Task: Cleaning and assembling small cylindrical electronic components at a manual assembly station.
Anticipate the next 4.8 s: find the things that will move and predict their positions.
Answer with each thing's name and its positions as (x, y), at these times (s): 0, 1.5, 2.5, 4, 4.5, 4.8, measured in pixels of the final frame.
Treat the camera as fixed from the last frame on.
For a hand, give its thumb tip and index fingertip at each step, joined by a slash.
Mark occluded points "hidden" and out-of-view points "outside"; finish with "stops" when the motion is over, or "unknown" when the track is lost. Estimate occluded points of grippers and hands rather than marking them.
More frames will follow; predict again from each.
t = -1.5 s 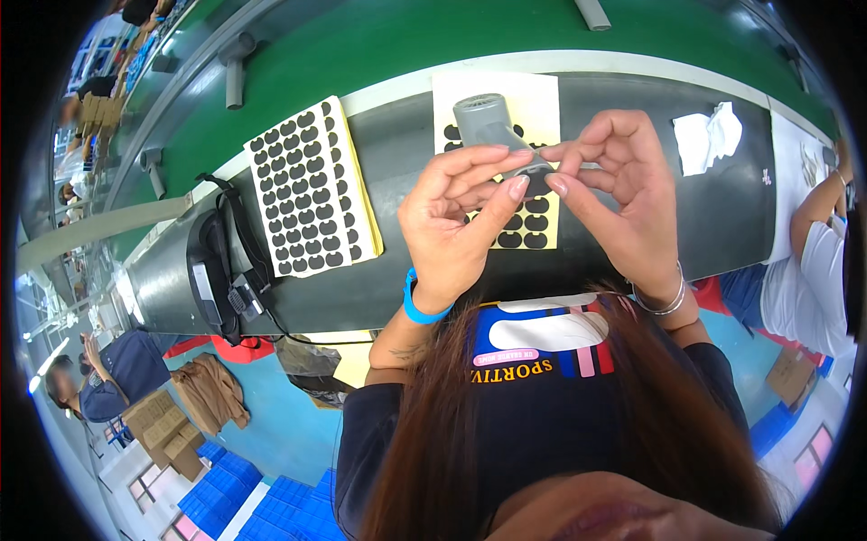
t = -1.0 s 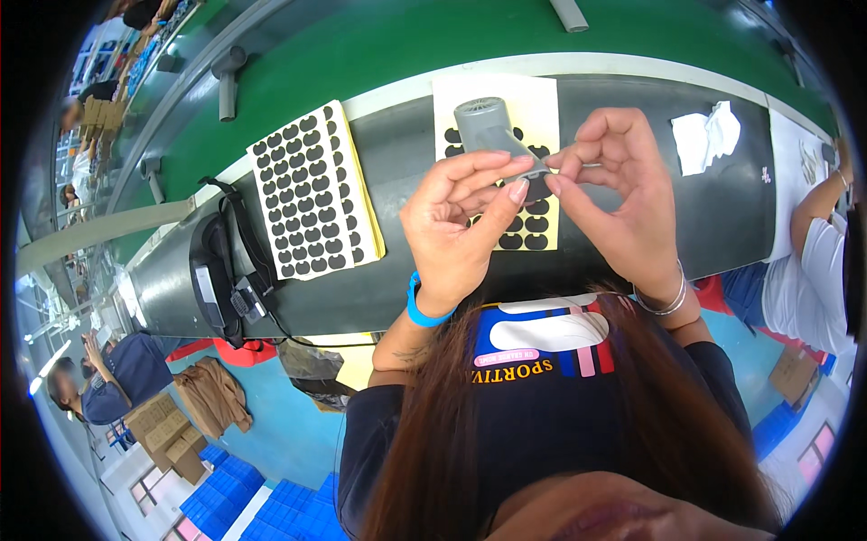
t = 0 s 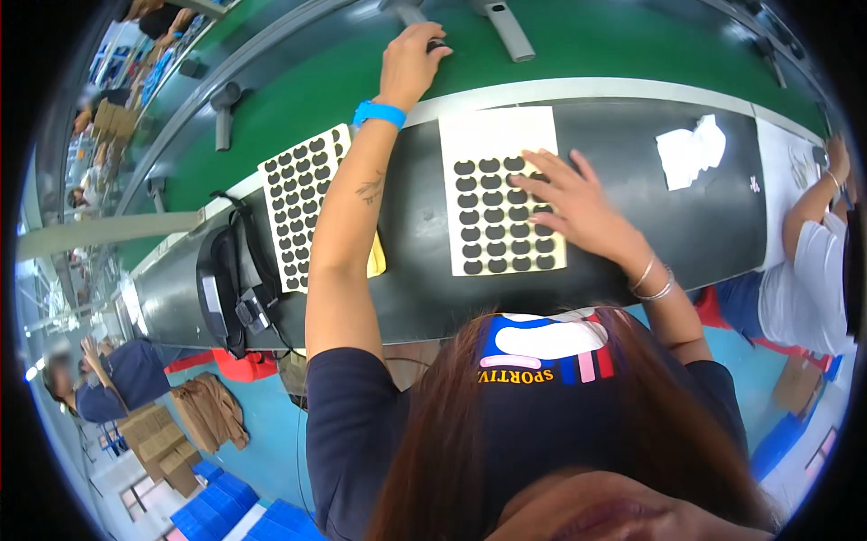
gray hair dryer housing: (415, 19) (289, 86) stops
gray hair dryer housing: (505, 27) (504, 101) (519, 156) stops
black oval sticker: hidden (583, 159) (555, 194) (557, 201) (557, 205) (570, 206)
left hand: (449, 50)/(443, 32) (511, 111)/(492, 78) (540, 207)/(561, 149) (544, 215)/(559, 159) (546, 209)/(557, 172) (551, 210)/(564, 175)
right hand: (546, 207)/(529, 170) (595, 168)/(595, 157) (573, 193)/(592, 142) (575, 202)/(591, 152) (585, 208)/(600, 160) (594, 204)/(609, 169)

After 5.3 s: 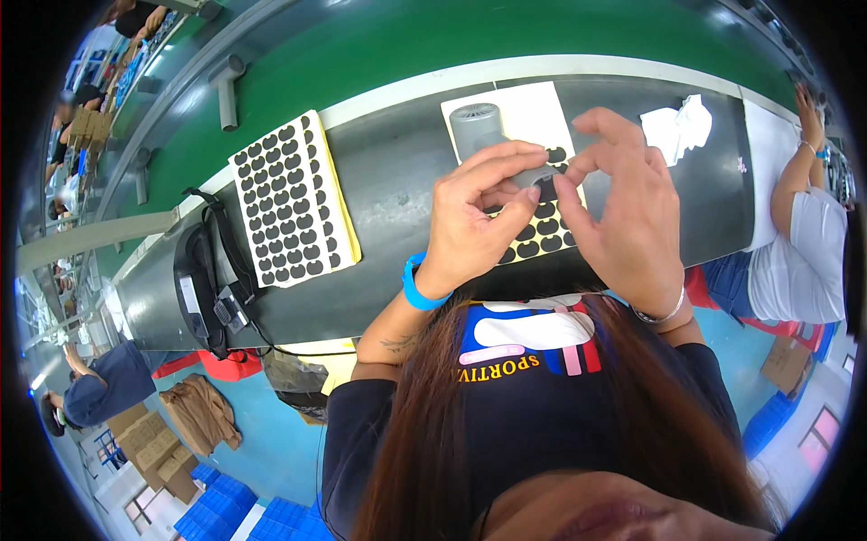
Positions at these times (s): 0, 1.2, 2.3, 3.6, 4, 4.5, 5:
gray hair dryer housing: (488, 135) outside outside stops
gray hair dryer housing: hidden outside outside (692, 16) (666, 8) (509, 194) (476, 202)
black oval sticker: hidden hidden hidden hidden hidden (529, 76) (533, 187)
left hand: (524, 192)/(541, 157) (495, 25)/(483, 8) (502, 189)/(478, 136) (493, 195)/(474, 144) (491, 192)/(473, 141) (517, 175)/(509, 110) (527, 219)/(519, 165)

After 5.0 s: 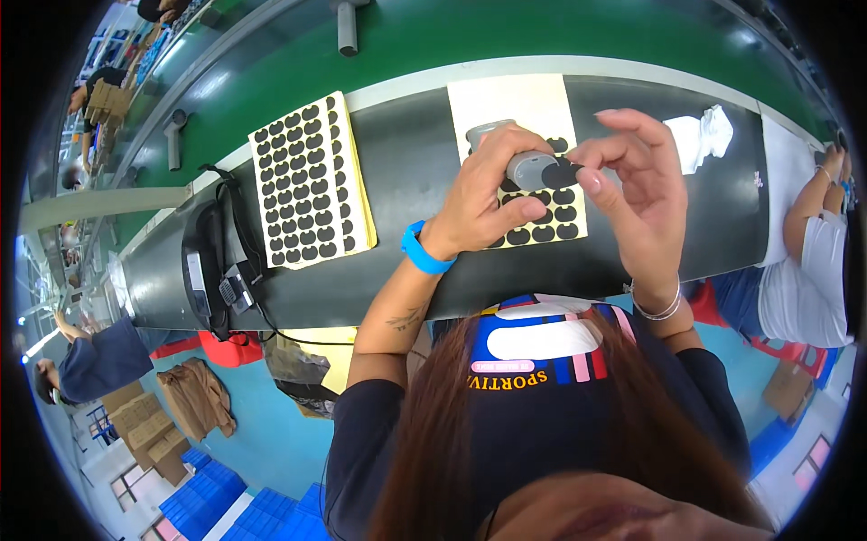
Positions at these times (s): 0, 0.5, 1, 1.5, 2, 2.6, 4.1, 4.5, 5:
gray hair dryer housing: (515, 157) (516, 148) (522, 144) (525, 139) (543, 137) (543, 154) outside outside outside
black oval sticker: (559, 173) (550, 193) (552, 195) (550, 197) (553, 197) (562, 198) hidden hidden hidden
left hand: (551, 207)/(545, 156) (549, 228)/(551, 160) (554, 227)/(554, 164) (554, 228)/(554, 166) (560, 230)/(556, 167) (571, 222)/(562, 176) (522, 180)/(512, 117) (514, 236)/(532, 155) (531, 213)/(523, 128)
right hand: (583, 178)/(598, 123) (572, 196)/(611, 132) (576, 196)/(612, 137) (574, 196)/(610, 138) (575, 196)/(608, 143) (592, 197)/(625, 142) (575, 26)/outside (608, 17)/outside (578, 15)/outside

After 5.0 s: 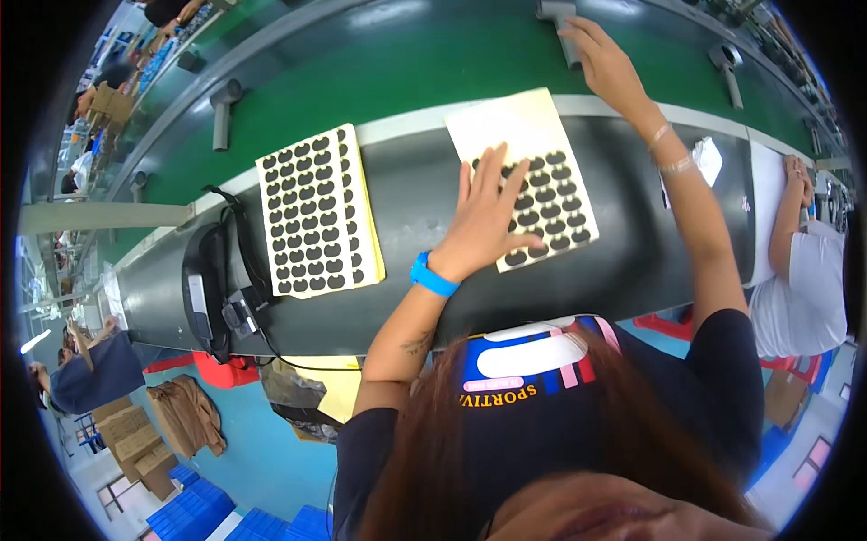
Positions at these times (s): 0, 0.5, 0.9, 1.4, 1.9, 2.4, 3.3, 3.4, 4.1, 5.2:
gray hair dryer housing: (727, 72) (727, 72) (727, 72) (713, 67) (694, 81) (574, 180) (549, 155) (545, 157) (534, 178) (544, 172)
black oval sticker: hidden (495, 167) (492, 169) hidden hidden hidden (574, 202) (566, 210) (556, 219) (556, 220)
right hand: (585, 54)/(567, 37) (502, 164)/(503, 157) (506, 171)/(508, 169) (715, 94)/(733, 92) (702, 71)/(708, 54) (547, 202)/(565, 169) (598, 206)/(601, 194) (590, 214)/(608, 179) (581, 219)/(604, 177) (581, 219)/(601, 177)

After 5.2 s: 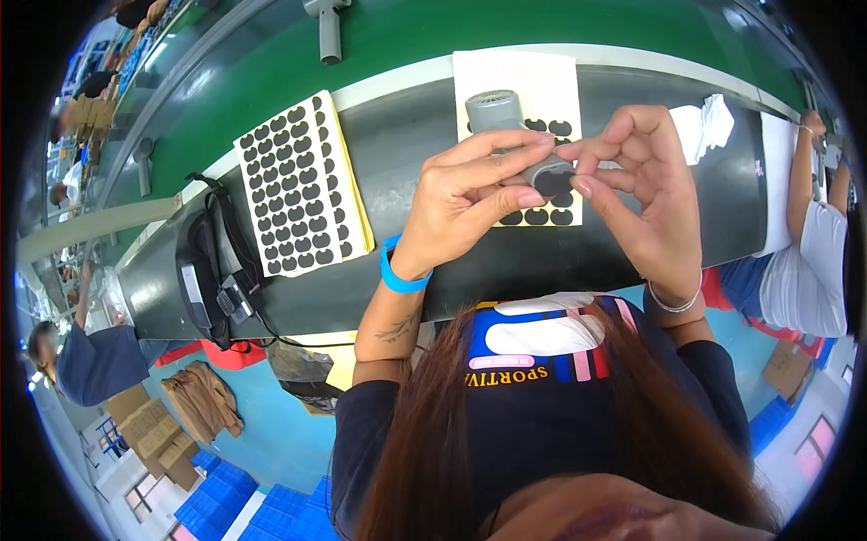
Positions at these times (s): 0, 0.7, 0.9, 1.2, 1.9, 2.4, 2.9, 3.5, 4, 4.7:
gray hair dryer housing: (511, 134) (519, 129) (518, 128) (526, 126) (441, 114) outside outside stops
left hand: (537, 194)/(547, 150) (538, 192)/(549, 154) (541, 192)/(551, 153) (545, 194)/(557, 158) (506, 164)/(493, 148) (508, 208)/(502, 129) (518, 205)/(497, 122) (517, 203)/(492, 119) (507, 164)/(489, 118) (496, 162)/(484, 123)
right hand: (582, 180)/(603, 133) (584, 184)/(602, 134) (585, 180)/(606, 130) (590, 175)/(615, 127) (521, 156)/(480, 125) (564, 9)/outside (567, 122)/(570, 110) (565, 118)/(571, 112) unknown

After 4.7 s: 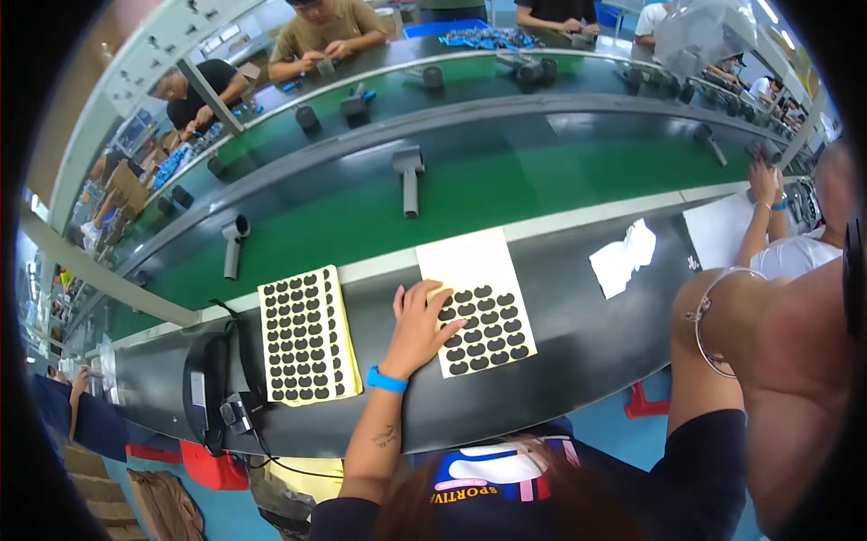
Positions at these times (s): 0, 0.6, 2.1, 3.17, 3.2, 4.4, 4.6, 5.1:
gray hair dryer housing: (710, 142) (710, 142) (710, 142) (617, 141) (618, 144) (457, 287) (461, 292) (455, 295)
black oval sticker: hidden hidden hidden hidden hidden (498, 262) (485, 300) (471, 309)
left hand: (460, 324)/(449, 294) (461, 324)/(451, 293) (446, 324)/(442, 298) (441, 324)/(436, 299) (443, 322)/(440, 297) (469, 307)/(465, 273) (467, 316)/(471, 280) (467, 328)/(476, 291)

